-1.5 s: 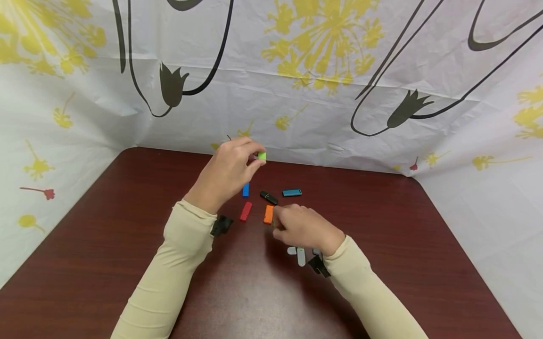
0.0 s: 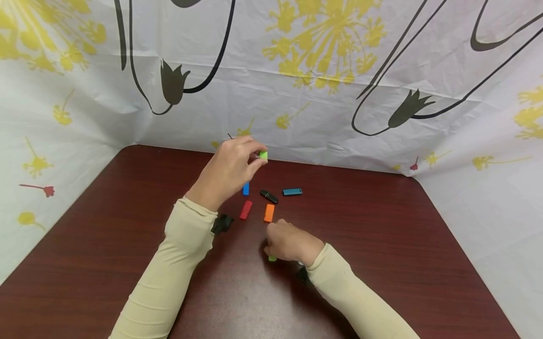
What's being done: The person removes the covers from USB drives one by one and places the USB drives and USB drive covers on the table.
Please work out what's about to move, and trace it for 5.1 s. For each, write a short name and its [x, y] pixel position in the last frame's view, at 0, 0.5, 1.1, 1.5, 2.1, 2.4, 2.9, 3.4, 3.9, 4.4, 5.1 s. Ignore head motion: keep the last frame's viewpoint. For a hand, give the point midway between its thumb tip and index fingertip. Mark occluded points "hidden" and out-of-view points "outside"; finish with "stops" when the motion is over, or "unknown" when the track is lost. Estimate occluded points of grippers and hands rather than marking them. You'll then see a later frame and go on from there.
green USB drive cover: [263, 155] [261, 155] [259, 170] [257, 217] [264, 240] stops
left hand: [271, 159] [270, 161] [266, 175] [259, 221] [264, 240] [268, 244] [271, 242] [267, 242] [261, 189] [247, 163] [251, 166]
right hand: [276, 256] [279, 242] [308, 191] [324, 184] [325, 186] [326, 186] [324, 188] [323, 189] [315, 187] [286, 197] [269, 211]

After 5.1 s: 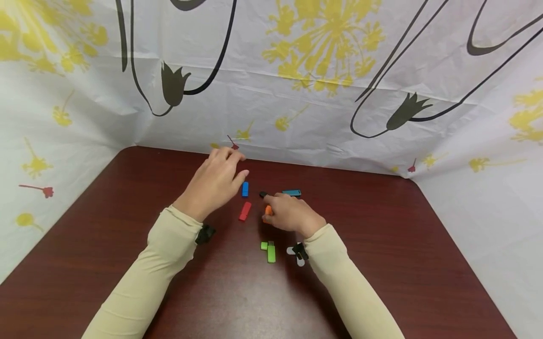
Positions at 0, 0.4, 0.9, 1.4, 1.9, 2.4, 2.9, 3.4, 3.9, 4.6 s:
orange USB drive: [268, 213] [267, 211] [269, 213] [269, 215] [280, 199] [289, 178] [280, 181] [279, 181] [283, 182] [309, 168]
orange USB drive cover: [269, 208] [267, 207] [264, 209] [264, 212] [273, 197] [279, 175] [267, 179] [267, 180] [269, 183] [249, 164]
left hand: [250, 167] [253, 169] [254, 171] [255, 173] [256, 174] [265, 173] [274, 180] [275, 183] [274, 184] [257, 167]
right hand: [268, 212] [273, 218] [277, 215] [277, 215] [285, 202] [293, 181] [284, 183] [280, 185] [285, 185] [313, 171]

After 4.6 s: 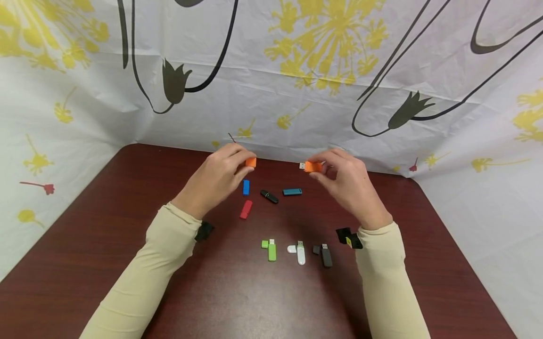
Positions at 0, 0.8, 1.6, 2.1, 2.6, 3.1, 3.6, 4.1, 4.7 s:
orange USB drive: [311, 167] [278, 183] hidden hidden hidden [244, 248] stops
orange USB drive cover: [251, 162] [249, 160] [252, 163] [253, 163] [255, 164] [257, 166] [253, 172] [246, 202] [234, 233]
left hand: [259, 165] [258, 163] [261, 166] [262, 167] [262, 168] [264, 169] [261, 177] [250, 206] [237, 236]
right hand: [315, 170] [285, 190] [248, 243] [249, 255] [250, 251] [251, 244] [284, 198] [306, 184] [309, 187]

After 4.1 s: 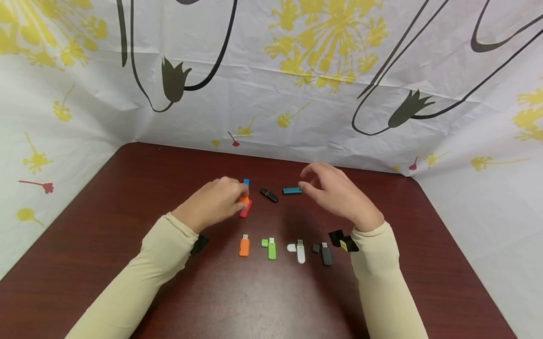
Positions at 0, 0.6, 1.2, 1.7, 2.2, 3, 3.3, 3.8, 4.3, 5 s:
orange USB drive cover: [245, 201] [234, 232] [236, 240] stops
teal USB drive: [294, 190] [294, 190] [294, 190] [294, 190] [294, 190] [294, 190] [294, 191] [291, 197] [298, 198] [296, 175]
teal USB drive cover: [286, 191] [286, 191] [286, 191] [286, 191] [286, 191] [286, 191] [285, 191] [284, 194] [291, 196] [285, 172]
left hand: [250, 205] [237, 235] [237, 243] [236, 244] [247, 211] [265, 159] [258, 159] [259, 163] [261, 164] [273, 166]
right hand: [306, 182] [309, 186] [308, 189] [309, 188] [314, 177] [300, 175] [298, 191] [297, 198] [304, 197] [300, 178]

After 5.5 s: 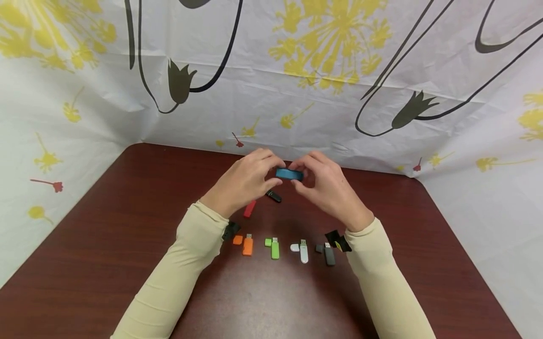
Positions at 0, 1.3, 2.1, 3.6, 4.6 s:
teal USB drive: [294, 175] [317, 168] [333, 168] [325, 230] [327, 225]
teal USB drive cover: [280, 173] [254, 158] [261, 155] [278, 168] [294, 181]
left hand: [288, 176] [265, 162] [271, 158] [286, 172] [300, 185]
right hand: [297, 178] [319, 172] [341, 175] [328, 225] [335, 204]

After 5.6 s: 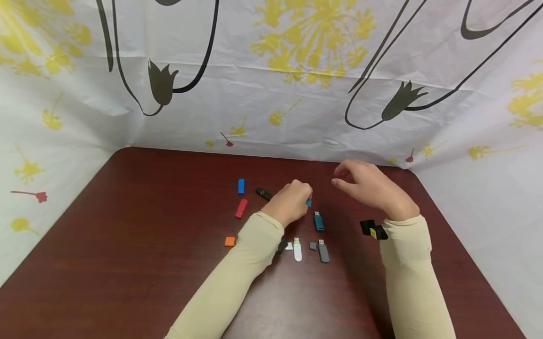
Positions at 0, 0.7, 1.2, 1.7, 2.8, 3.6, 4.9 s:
teal USB drive cover: [309, 202] hidden hidden [311, 215] [311, 215] hidden hidden
left hand: [312, 206] [319, 212] [318, 214] [317, 201] [259, 153] [246, 147] [249, 149]
right hand: [338, 180] [341, 181] [341, 182] [340, 181] [323, 156] [272, 190] [277, 206]

